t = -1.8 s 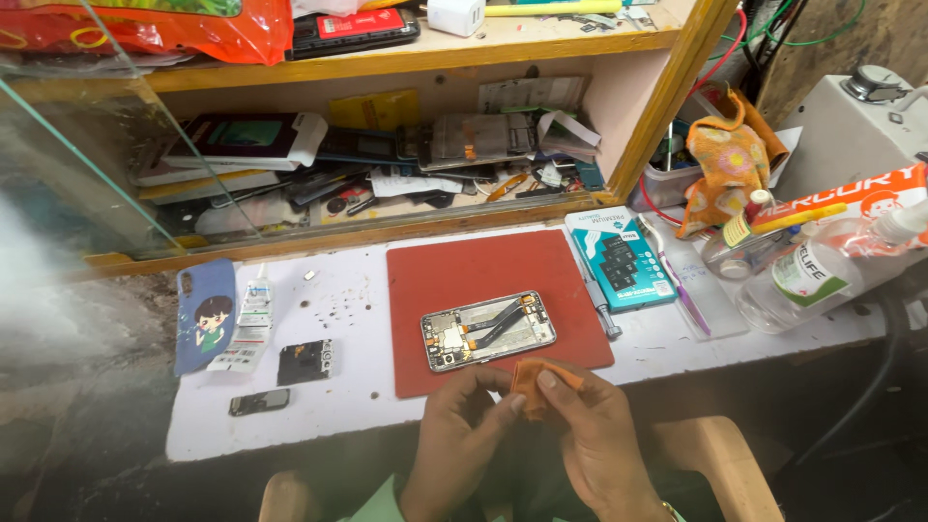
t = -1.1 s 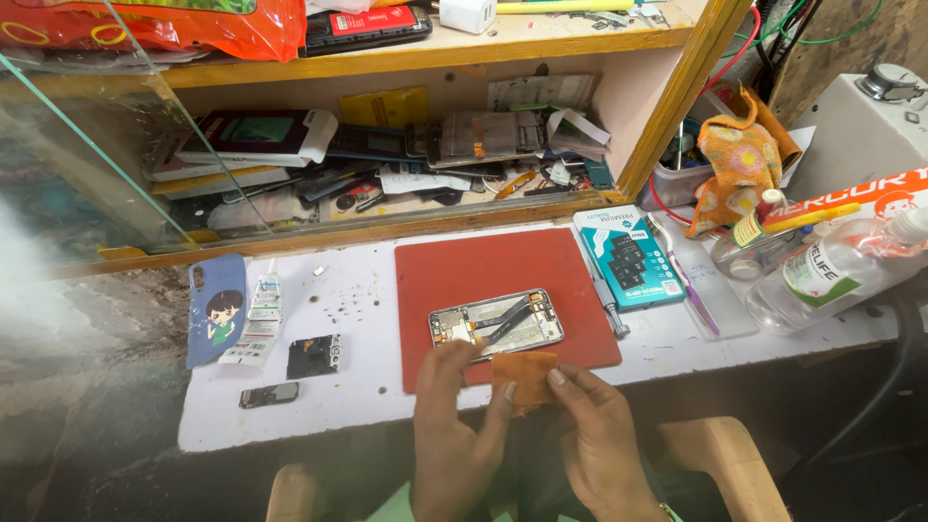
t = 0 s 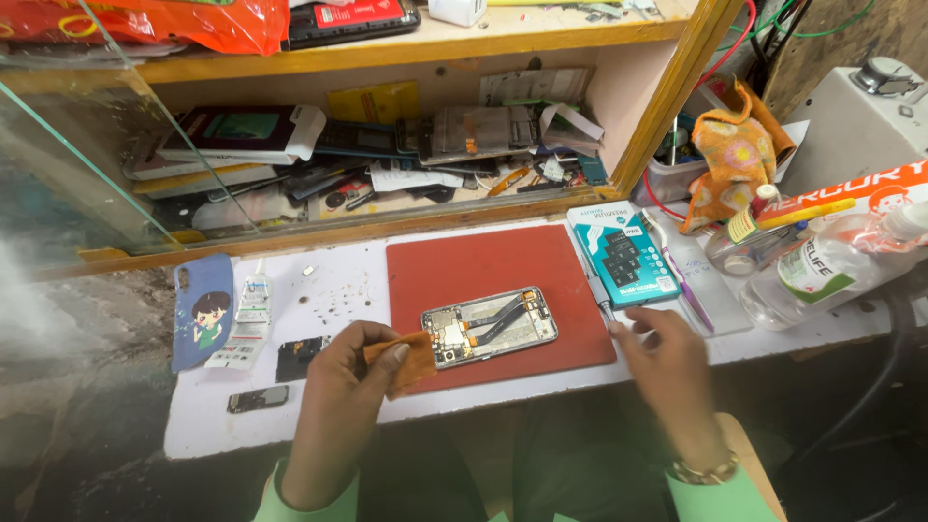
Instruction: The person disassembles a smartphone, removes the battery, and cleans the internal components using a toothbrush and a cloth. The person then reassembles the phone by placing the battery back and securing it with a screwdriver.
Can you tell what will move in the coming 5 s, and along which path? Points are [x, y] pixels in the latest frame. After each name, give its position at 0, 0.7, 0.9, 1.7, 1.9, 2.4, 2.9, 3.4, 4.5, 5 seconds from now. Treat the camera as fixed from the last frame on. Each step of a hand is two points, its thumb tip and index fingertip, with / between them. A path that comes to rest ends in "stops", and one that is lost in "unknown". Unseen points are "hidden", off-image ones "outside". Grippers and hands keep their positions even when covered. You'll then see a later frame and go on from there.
small orange cloth: [407, 360] [396, 365] [407, 368] [415, 360] [410, 358] [415, 372] [408, 375] [395, 375] [428, 369] [432, 371]
silver precision screwdriver: [600, 297] [586, 314] [590, 310] [635, 298] [601, 304] [592, 334] [638, 326] [637, 322] [505, 375] [493, 376]
left hand: [403, 348]/[403, 349] [394, 350]/[396, 351] [408, 354]/[408, 354] [410, 348]/[406, 343] [404, 343]/[397, 334] [405, 357]/[402, 359] [399, 362]/[398, 364] [389, 360]/[392, 360] [425, 351]/[424, 350] [429, 353]/[427, 352]
right hand: [621, 325]/[634, 312] [600, 328]/[616, 315] [601, 325]/[613, 317] [614, 298]/[612, 303] [598, 310]/[589, 314] [583, 340]/[572, 333] [629, 330]/[619, 324] [625, 330]/[609, 326] [477, 380]/[474, 360] [464, 377]/[461, 356]

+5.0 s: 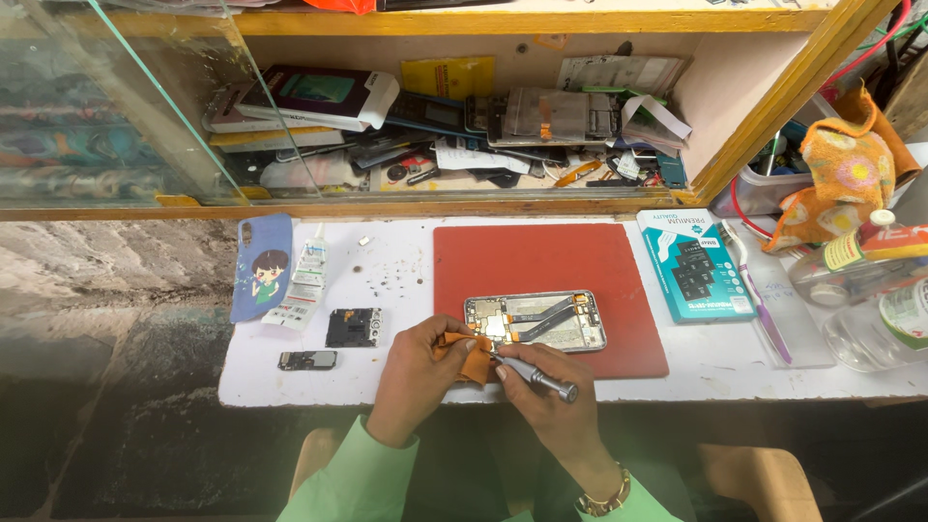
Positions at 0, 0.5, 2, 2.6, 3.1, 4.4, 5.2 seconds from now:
silver precision screwdriver: [535, 376] [536, 375] [535, 374] [555, 374] [545, 375] [574, 369] [556, 373]
right hand: [503, 371]/[503, 349] [504, 370]/[501, 349] [502, 369]/[500, 349] [520, 367]/[519, 349] [511, 367]/[510, 349] [531, 360]/[530, 344] [521, 363]/[520, 349]

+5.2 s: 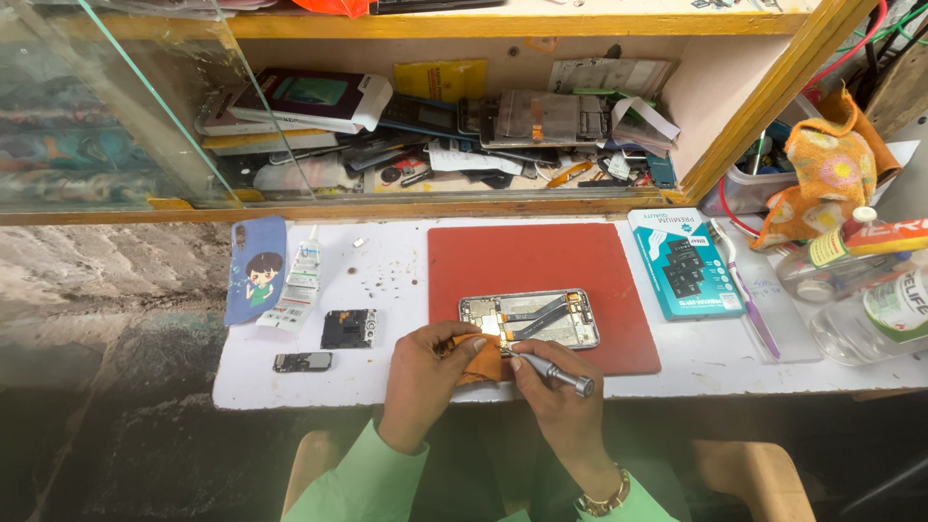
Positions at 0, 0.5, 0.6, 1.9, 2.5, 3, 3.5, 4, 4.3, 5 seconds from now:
small orange cloth: [480, 360] [463, 351] [469, 354] [487, 362] [488, 362] [488, 362] [472, 395] [481, 363] [483, 363] [467, 396]
silver precision screwdriver: [551, 371] [569, 368] [560, 370] [549, 377] [548, 376] [549, 377] [566, 380] [549, 378] [546, 378] [570, 377]
left hand: [479, 339]/[475, 333] [461, 331]/[470, 330] [465, 334]/[472, 333] [486, 343]/[479, 334] [485, 342]/[478, 334] [485, 343]/[478, 334] [481, 375]/[480, 373] [479, 340]/[478, 336] [479, 342]/[475, 336] [472, 379]/[475, 378]

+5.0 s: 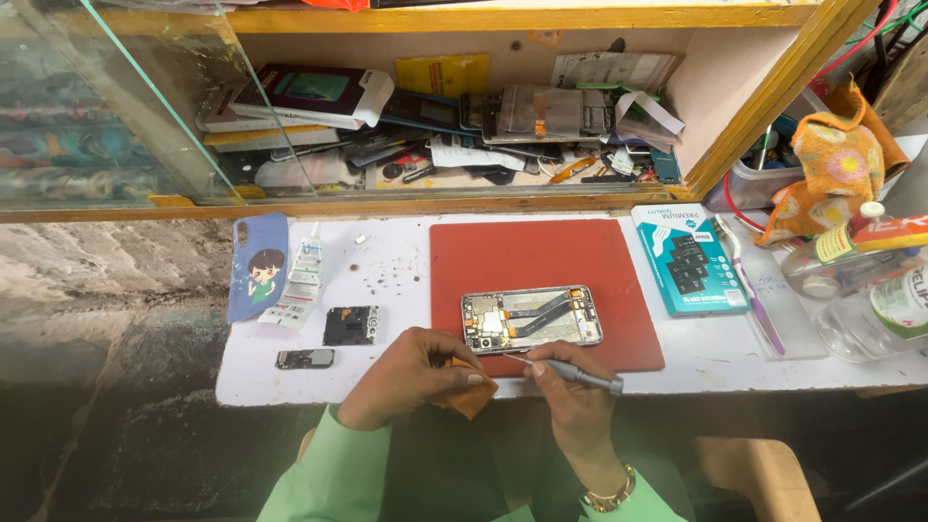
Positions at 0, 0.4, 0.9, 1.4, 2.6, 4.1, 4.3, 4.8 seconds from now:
small orange cloth: [470, 393] [472, 358] [475, 358] [458, 388] [465, 357] [748, 258] [756, 257] [756, 257]
silver precision screwdriver: [573, 374] [542, 376] [542, 374] [560, 370] [530, 370] [782, 249] [841, 257] [777, 296]
left hand: [474, 376]/[478, 375] [471, 339]/[475, 334] [473, 338]/[475, 334] [467, 371]/[466, 369] [468, 341]/[468, 337] [433, 338]/[434, 334] stops
right hand: [536, 363]/[534, 352] [511, 366]/[511, 350] [507, 364]/[506, 347] [520, 364]/[518, 348] [501, 364]/[499, 348] [768, 255]/[784, 249] [798, 258]/[808, 256] [771, 287]/[773, 283]

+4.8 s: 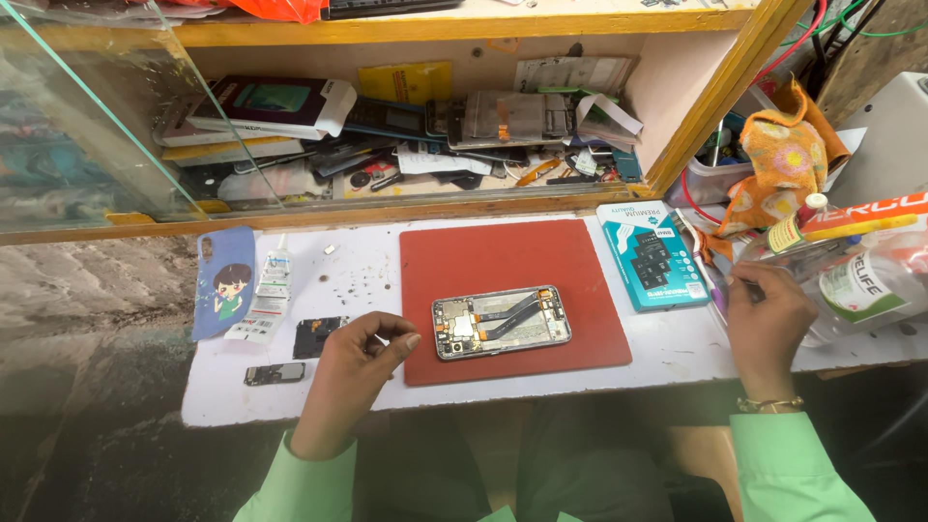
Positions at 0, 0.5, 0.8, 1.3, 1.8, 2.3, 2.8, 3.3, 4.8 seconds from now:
small orange cloth: [716, 248] [716, 248] [716, 248] [716, 248] [716, 248] [704, 243] [703, 239] [736, 233] [542, 270]
silver precision screwdriver: [740, 286] [723, 280] [723, 280] [723, 280] [723, 280] [744, 269] [768, 257] [793, 243] [584, 300]
black phone motherboard cover: [316, 338] [316, 338] [316, 338] [316, 338] [316, 338] [316, 338] [322, 336] [322, 336] [544, 255]
left hand: [414, 340]/[412, 336] [430, 334]/[423, 339] [433, 332]/[427, 340] [430, 331]/[425, 338] [326, 326]/[311, 304] [301, 357]/[297, 315] [314, 364]/[311, 324] [321, 361]/[314, 312] [556, 265]/[561, 275]
right hand: [734, 277]/[735, 274] [732, 310]/[736, 302] [639, 390]/[643, 381] [604, 452]/[602, 438] [735, 341]/[741, 329] [698, 259]/[707, 249] [702, 246]/[718, 239] [757, 239]/[761, 239] [570, 296]/[570, 279]

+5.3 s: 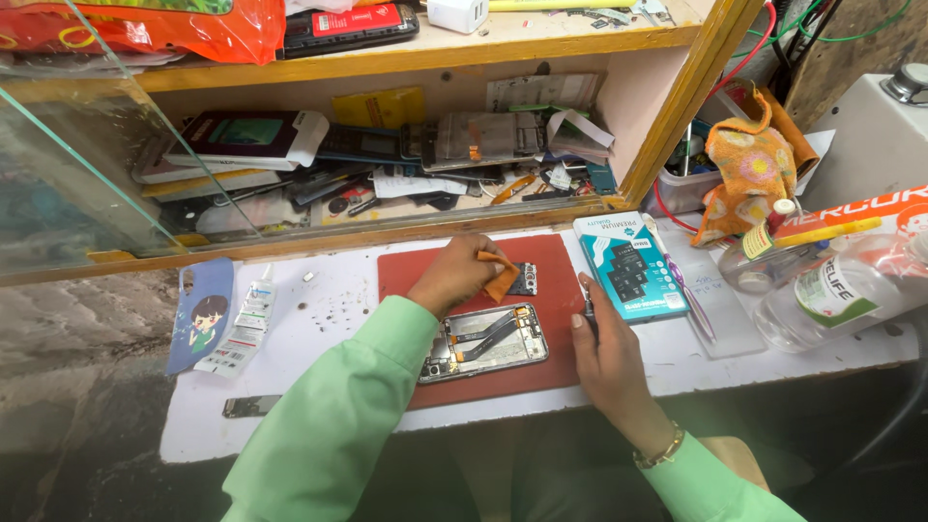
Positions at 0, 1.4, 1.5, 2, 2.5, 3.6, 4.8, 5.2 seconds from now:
small orange cloth: [500, 277] [524, 272] stops
silver precision screwdriver: [589, 307] [550, 252] [549, 242] [563, 245] [591, 244] [575, 254] [576, 253] [595, 262]
left hand: [499, 267]/[503, 263] [526, 266]/[514, 256] [526, 265]/[517, 257] [521, 264]/[517, 251] [523, 257]/[522, 258] [530, 268]/[516, 254] [530, 256]/[520, 255] [526, 255]/[524, 257]
right hand: [580, 317]/[587, 278] [541, 263]/[549, 251] [534, 256]/[542, 246] [543, 258]/[544, 247] [561, 253]/[559, 247] [551, 264]/[548, 255] [554, 260]/[553, 250] [569, 270]/[567, 259]

